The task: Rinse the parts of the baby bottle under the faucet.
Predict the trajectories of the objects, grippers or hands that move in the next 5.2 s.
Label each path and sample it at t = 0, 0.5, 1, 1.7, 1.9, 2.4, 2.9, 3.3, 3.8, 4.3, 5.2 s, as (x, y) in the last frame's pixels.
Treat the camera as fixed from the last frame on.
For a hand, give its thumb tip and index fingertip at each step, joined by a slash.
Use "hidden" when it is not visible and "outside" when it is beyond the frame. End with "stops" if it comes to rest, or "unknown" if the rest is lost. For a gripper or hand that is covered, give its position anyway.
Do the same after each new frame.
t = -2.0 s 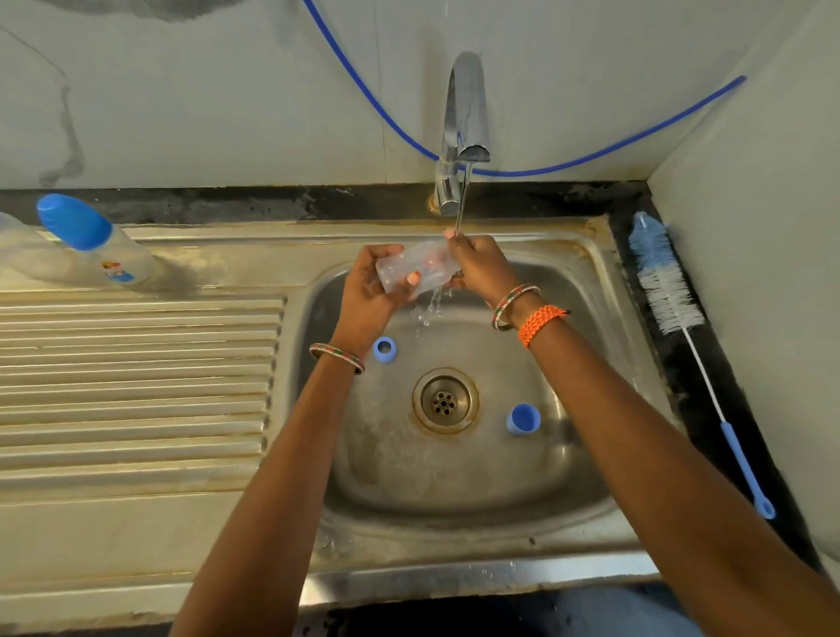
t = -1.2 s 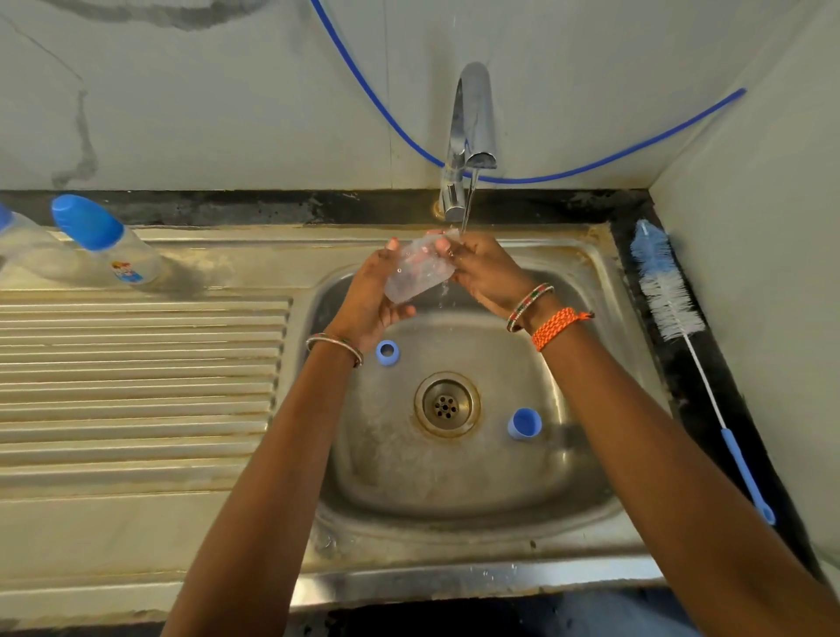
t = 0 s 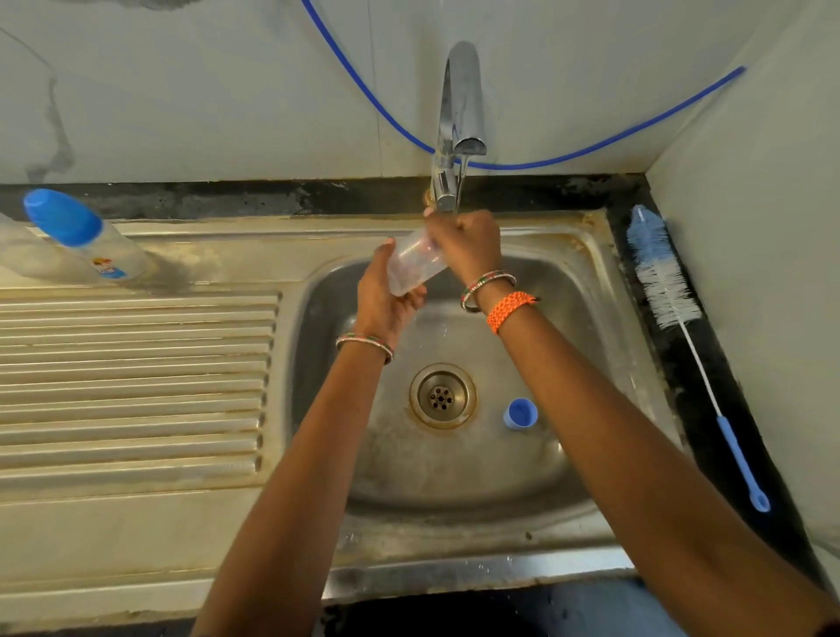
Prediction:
clear baby bottle body: (416, 260) (415, 246) (420, 231) (439, 234) (433, 232) (446, 240) (430, 271) (424, 232) (432, 248) (425, 248) (440, 274)
left hand: (397, 245)/(417, 259) (390, 232)/(415, 272) (387, 210)/(396, 220) (412, 228)/(450, 249) (416, 232)/(453, 240) (411, 238)/(441, 256) (398, 257)/(432, 266) (406, 218)/(425, 225) (390, 248)/(410, 248) (395, 225)/(432, 245) (460, 279)/(436, 255)
right hand: (428, 213)/(428, 245) (443, 252)/(442, 243) (446, 217)/(443, 236) (442, 184)/(432, 199) (425, 183)/(427, 193) (430, 209)/(440, 218) (420, 244)/(413, 251) (444, 207)/(418, 229) (455, 219)/(418, 248) (421, 270)/(434, 216) (445, 250)/(455, 235)

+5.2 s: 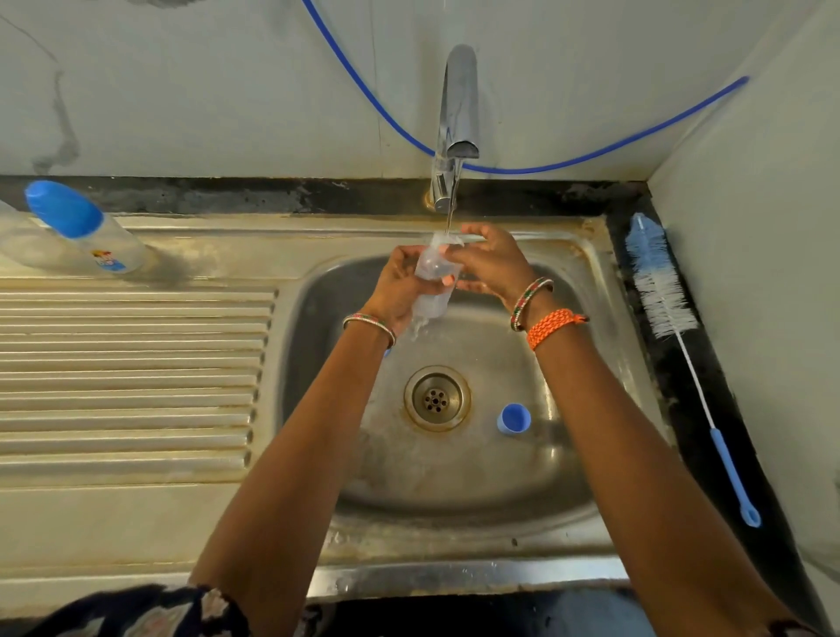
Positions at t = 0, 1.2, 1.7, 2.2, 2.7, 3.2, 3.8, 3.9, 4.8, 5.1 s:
clear baby bottle body: (436, 276) (448, 245) (425, 296) (419, 312) (425, 273) (423, 284) (429, 287) (430, 288) (434, 244) (410, 250)
thin translucent straw: (462, 238) hidden (383, 318) (380, 324) hidden hidden (395, 315) (398, 314) (375, 316) hidden
left hand: (455, 282)/(432, 257) (390, 306)/(393, 286) (377, 297)/(381, 287) (375, 304)/(379, 293) (425, 276)/(417, 244) (415, 296)/(412, 266) (394, 325)/(406, 302) (401, 324)/(411, 302) (372, 324)/(385, 305) (376, 304)/(378, 292)
right hand: (441, 253)/(452, 237) (438, 245)/(458, 212) (424, 283)/(430, 269) (426, 294)/(434, 276) (444, 286)/(430, 285) (434, 267)/(424, 276) (419, 304)/(428, 262) (419, 305)/(429, 261) (412, 262)/(440, 225) (405, 237)/(437, 220)

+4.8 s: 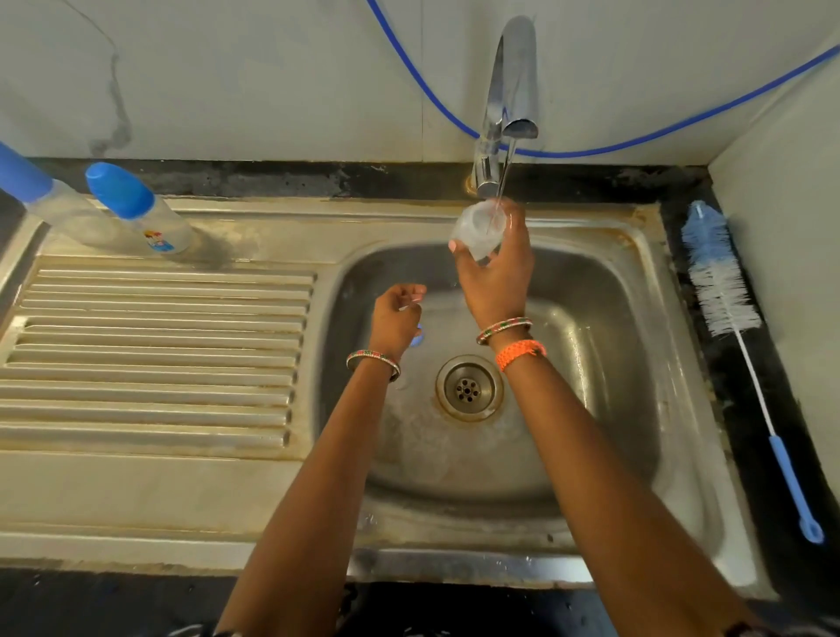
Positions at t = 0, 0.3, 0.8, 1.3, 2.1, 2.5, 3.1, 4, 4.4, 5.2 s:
clear baby bottle body: (479, 230) (454, 235) (466, 300) (425, 353) outside outside outside stops
blue screw ring: (416, 338) (416, 338) (416, 338) (416, 338) (416, 338) (416, 338) (416, 338) (472, 278) (476, 239) (473, 219)
thin translucent straw: (411, 303) hidden hidden hidden outside (23, 457) (285, 329) hidden hidden hidden
left hand: (409, 311)/(422, 292) (413, 291)/(416, 279) (451, 285)/(448, 277) (405, 315)/(411, 315) outside outside (294, 335)/(300, 328) (464, 244)/(489, 261) (458, 219)/(498, 230) (451, 205)/(492, 213)
right hand: (453, 248)/(484, 211) (447, 223)/(480, 206) (478, 293)/(451, 323) (415, 358)/(431, 319) outside outside (364, 336)/(343, 333) (463, 242)/(460, 264) (478, 214)/(472, 230) (478, 232)/(468, 222)

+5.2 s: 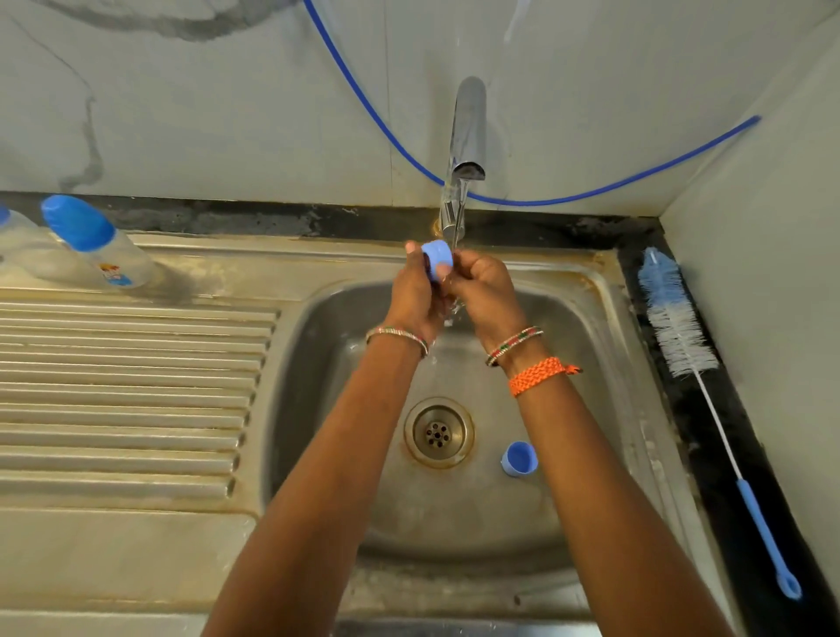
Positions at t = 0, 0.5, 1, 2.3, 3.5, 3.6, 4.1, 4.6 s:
blue screw ring: (437, 259) (447, 267) (432, 289) (438, 293) (215, 422) (74, 486) outside outside
thin translucent straw: hidden hidden hidden hidden (168, 442) (40, 508) outside outside
left hand: (414, 244)/(454, 253) (434, 246)/(459, 249) (429, 262)/(445, 272) (432, 287)/(447, 286) (195, 434)/(180, 411) (71, 504)/(46, 475) outside outside
right hand: (440, 270)/(430, 261) (437, 277)/(436, 275) (438, 327)/(420, 312) (438, 293)/(440, 303) (225, 429)/(223, 386) (112, 492)/(91, 448) outside outside

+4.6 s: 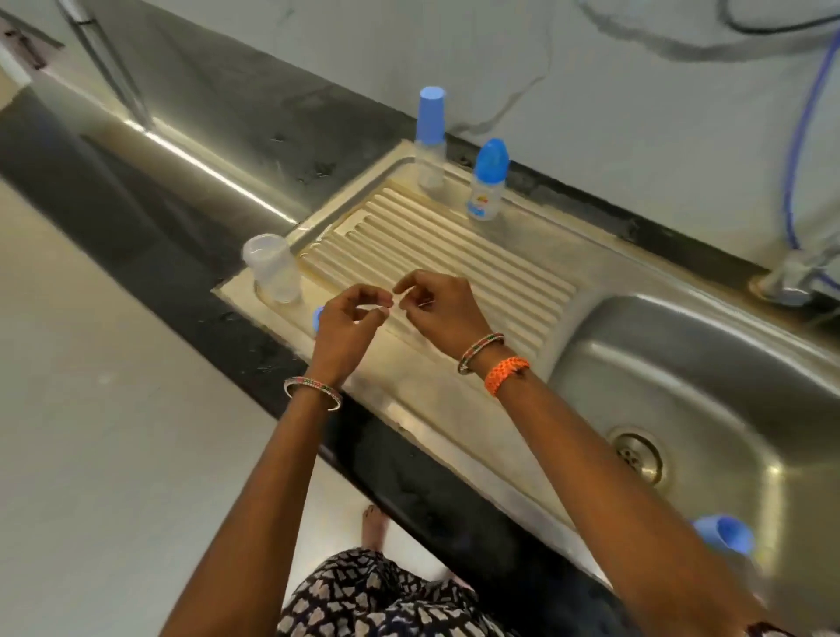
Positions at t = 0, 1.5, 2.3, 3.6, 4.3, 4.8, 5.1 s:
clear bottle nipple: hidden (800, 337) (818, 310) (790, 338) (807, 334) (830, 350) (798, 342)
left hand: (381, 312)/(390, 300) (805, 330)/(795, 331) (780, 290)/(785, 307) (771, 323)/(783, 339) (777, 333)/(806, 334) (793, 344)/(816, 341) (759, 342)/(785, 347)
right hand: (412, 302)/(398, 293) (804, 320)/(774, 336) (804, 304)/(780, 314) (773, 388)/(764, 328) (793, 363)/(786, 327) (809, 362)/(827, 340) (767, 339)/(808, 325)

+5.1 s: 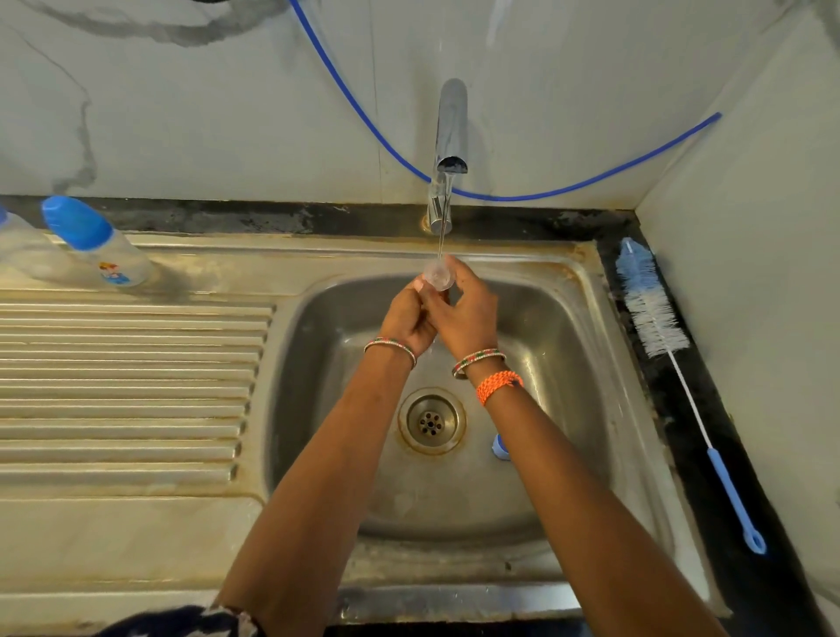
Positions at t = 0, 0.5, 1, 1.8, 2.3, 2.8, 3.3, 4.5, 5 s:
clear bottle nipple: (438, 274) (432, 294) (431, 283) (430, 312) (139, 470) (20, 537) stops
blue bottle cap: (500, 447) (500, 447) (500, 447) (500, 447) (500, 447) (500, 447) hidden (427, 277) (427, 266)
thin translucent straw: hidden hidden hidden hidden (32, 507) outside (167, 427) hidden hidden
left hand: (431, 281)/(443, 278) (388, 309)/(397, 296) (394, 310)/(408, 296) (381, 338)/(384, 325) (53, 519)/(54, 488) outside (172, 441)/(184, 415) (411, 264)/(415, 281) (424, 256)/(426, 279)
right hand: (420, 282)/(447, 251) (416, 304)/(424, 293) (434, 270)/(412, 283) (413, 312)/(423, 307) (114, 509)/(115, 464) (1, 543)/outside (269, 383)/(263, 308) (419, 247)/(416, 273) (434, 227)/(426, 257)

